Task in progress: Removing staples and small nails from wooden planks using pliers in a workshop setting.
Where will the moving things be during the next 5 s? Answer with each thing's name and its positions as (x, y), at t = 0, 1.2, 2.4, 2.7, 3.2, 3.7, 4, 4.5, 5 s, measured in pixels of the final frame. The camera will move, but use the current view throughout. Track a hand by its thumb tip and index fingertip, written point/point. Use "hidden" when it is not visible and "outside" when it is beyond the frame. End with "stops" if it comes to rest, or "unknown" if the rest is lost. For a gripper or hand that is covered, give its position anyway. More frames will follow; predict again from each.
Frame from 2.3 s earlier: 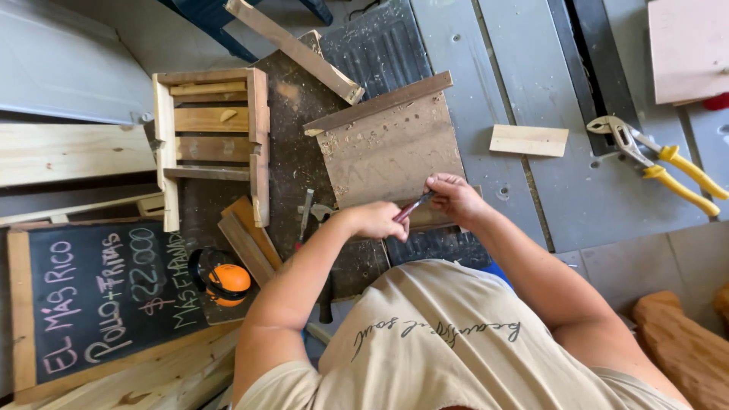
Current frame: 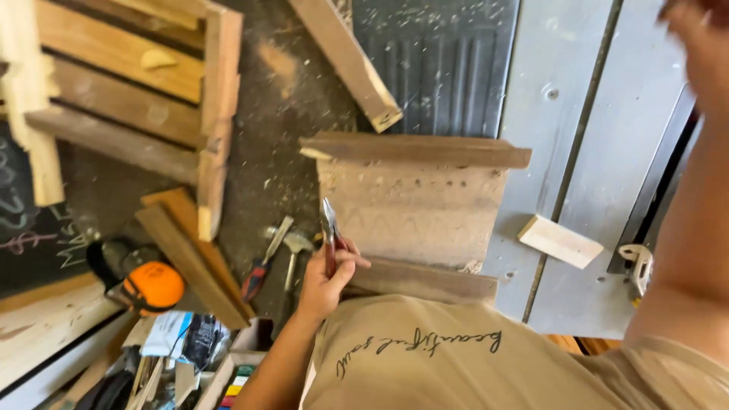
red-handled cutting pliers: (330, 233) (236, 304) (227, 389) stops
joined pair of brown wooden slats: (418, 281) (406, 267) (407, 288) (396, 310) (379, 300) outside outside (240, 399) outside
chipboard panel with wooden edge strip: (410, 205) (410, 205) (410, 205) (410, 205) (410, 205) (405, 270) (341, 332) (326, 323) (324, 341)
left hand: (353, 260)/(365, 265) (258, 268)/(243, 266) (317, 285)/(305, 271) (378, 353)/(376, 333) (409, 357)/(441, 353) outside outside outside outside
right hand: (673, 9)/(673, 12) (466, 327)/(490, 292) (462, 346)/(482, 327) (458, 361)/(474, 349) (492, 320)/(490, 312) (468, 398)/(467, 377) outside outside outside

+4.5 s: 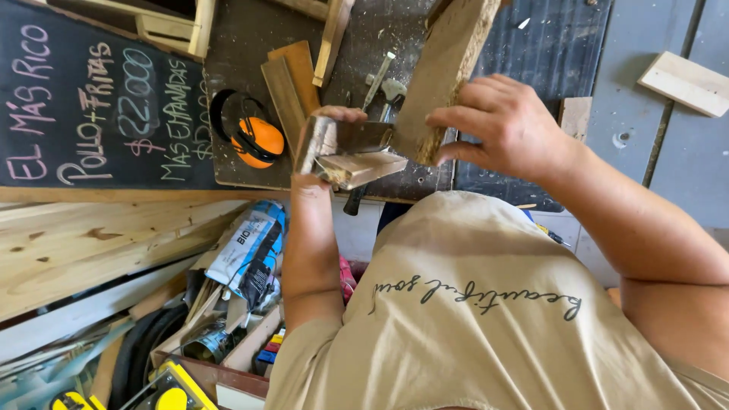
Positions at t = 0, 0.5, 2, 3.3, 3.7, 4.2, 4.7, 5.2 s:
red-handled cutting pliers: (340, 132) (340, 132) (340, 132) (340, 132) (333, 115) (318, 105) (419, 118) (462, 103)
joined pair of brown wooden slats: (347, 150) (377, 180) (331, 144) (578, 52) (562, 97) (560, 98) (567, 105) (577, 100)
chipboard panel with wooden edge strip: (447, 66) (443, 71) (563, 96) (557, 86) stops
left hand: (327, 183)/(339, 116) (384, 220)/(395, 150) (274, 190)/(270, 125) (411, 165)/(407, 143) (353, 126)/(334, 122) (322, 121)/(318, 124) (432, 140)/(443, 154) (459, 132)/(450, 121)
right hand: (433, 159)/(434, 117) (422, 159)/(418, 113) (628, 122)/(665, 99) (566, 58)/(582, 53) (567, 110)/(583, 95) (570, 115)/(578, 83) (448, 161)/(448, 163) (545, 113)/(573, 75)

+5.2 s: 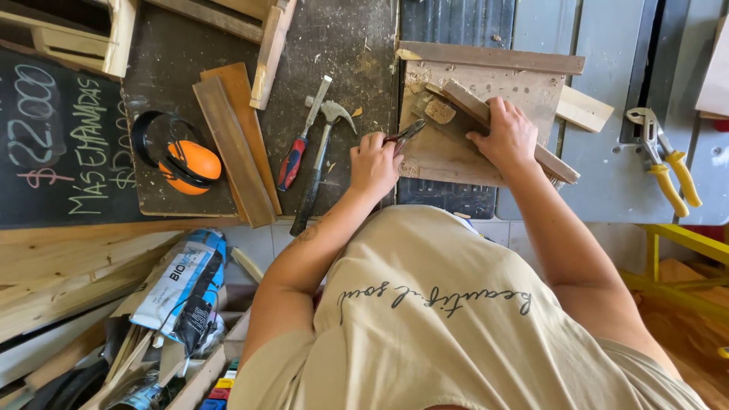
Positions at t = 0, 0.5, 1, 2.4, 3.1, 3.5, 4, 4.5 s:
red-handled cutting pliers: (402, 136) (415, 128) (417, 129) (339, 184) (376, 135) (391, 111) (401, 118) (400, 121)
joined pair of brown wooden slats: (497, 131) (500, 133) (499, 135) (472, 132) (502, 130) (506, 134) stops
left hand: (400, 159)/(392, 149) (413, 152)/(404, 143) (417, 158)/(424, 157) (346, 206)/(356, 200) (368, 155)/(365, 144) (383, 119)/(380, 108) (388, 127)/(384, 125) (371, 138)/(373, 135)
right hand: (472, 140)/(491, 108) (465, 156)/(491, 110) (465, 159)/(491, 121) (439, 132)/(451, 103) (469, 113)/(470, 103) (468, 152)/(476, 107) stops

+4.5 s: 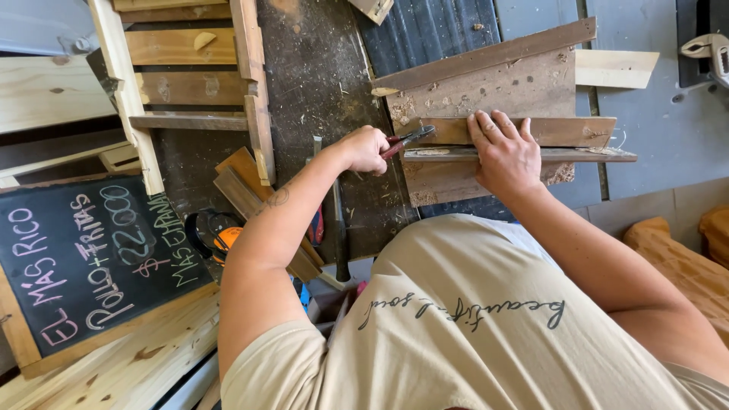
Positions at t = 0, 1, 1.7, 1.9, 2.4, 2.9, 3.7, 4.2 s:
red-handled cutting pliers: (403, 140) (400, 144) (366, 236) (365, 242) (351, 247) (381, 143) (412, 133) (405, 137)
left hand: (377, 176)/(378, 171) (389, 173)/(379, 168) (378, 254)/(378, 249) (376, 264)/(386, 262) (368, 271)/(375, 265) (368, 161)/(365, 157) (384, 151)/(385, 153) (393, 166)/(389, 156)
right hand: (485, 163)/(470, 117) (483, 167)/(470, 118) (395, 214)/(394, 200) (382, 218)/(383, 214) (376, 212)/(376, 206) (474, 166)/(476, 116) (487, 163)/(478, 117) (485, 165)/(477, 119)

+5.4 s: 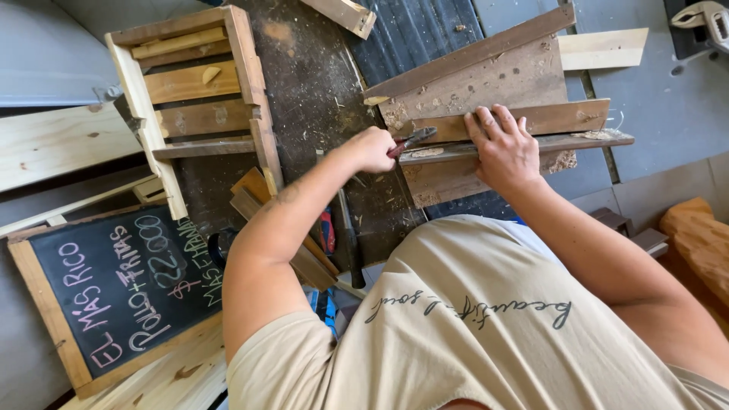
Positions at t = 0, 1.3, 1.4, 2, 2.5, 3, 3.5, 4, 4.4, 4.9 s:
red-handled cutting pliers: (404, 142) (401, 135) (403, 140) (369, 185) (376, 267) (335, 232) (331, 218) (340, 225) (347, 236) (351, 252)
joined pair of brown wooden slats: (510, 129) (507, 130) (508, 128) (498, 136) (492, 138) (492, 138) (501, 126) (539, 120) (513, 132) (447, 143)
left hand: (389, 168)/(383, 170) (384, 143)/(380, 143) (387, 157)/(382, 157) (376, 210)/(360, 220) (393, 275)/(389, 277) (350, 242)/(343, 249) (347, 228)/(340, 231) (353, 232)/(347, 233) (357, 244)/(354, 245) (361, 260)/(363, 260)
right hand: (483, 160)/(469, 117) (481, 159)/(467, 116) (482, 159)/(467, 114) (470, 165)/(460, 120) (393, 223)/(393, 220) (445, 188)/(444, 180) (629, 117)/(622, 123) (668, 73)/(675, 44) (468, 91)/(449, 65) (379, 155)/(382, 136)

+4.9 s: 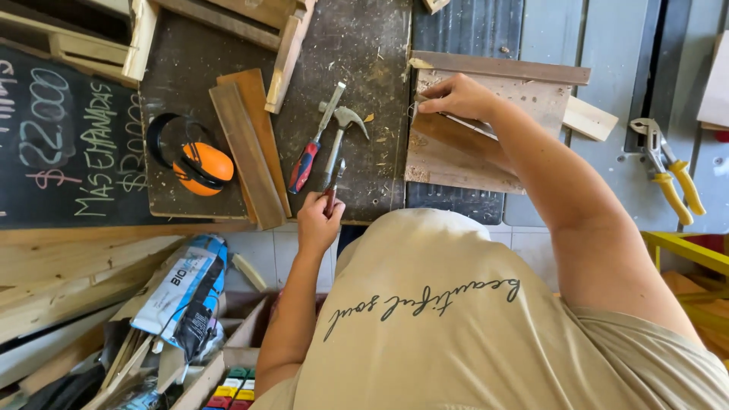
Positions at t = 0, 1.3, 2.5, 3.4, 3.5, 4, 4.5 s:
red-handled cutting pliers: (333, 194) (384, 146) (399, 115) (390, 122) (390, 124) (395, 130) (397, 103)
joined pair of brown wooden slats: (478, 125) (500, 143) (501, 132) (499, 125) (500, 125) (501, 126) (503, 116)
left hand: (340, 204)/(339, 208) (375, 163)/(373, 156) (381, 118)/(384, 120) (367, 143)/(371, 141) (367, 145)/(371, 142) (365, 141)/(368, 140) (373, 138)/(368, 131)
right hand: (419, 106)/(420, 98) (444, 166)/(462, 111) (449, 151)/(456, 103) (447, 153)/(456, 107) (446, 151)/(455, 106) (446, 152)/(455, 109) (457, 150)/(455, 110)

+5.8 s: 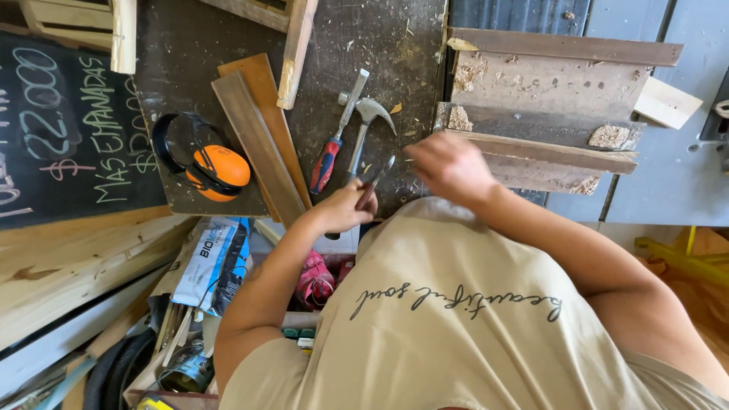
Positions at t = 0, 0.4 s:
red-handled cutting pliers: (371, 187) (405, 135)
left hand: (371, 219)/(373, 212) (389, 162)/(391, 152)
right hand: (415, 165)/(407, 151) (486, 158)/(503, 102)

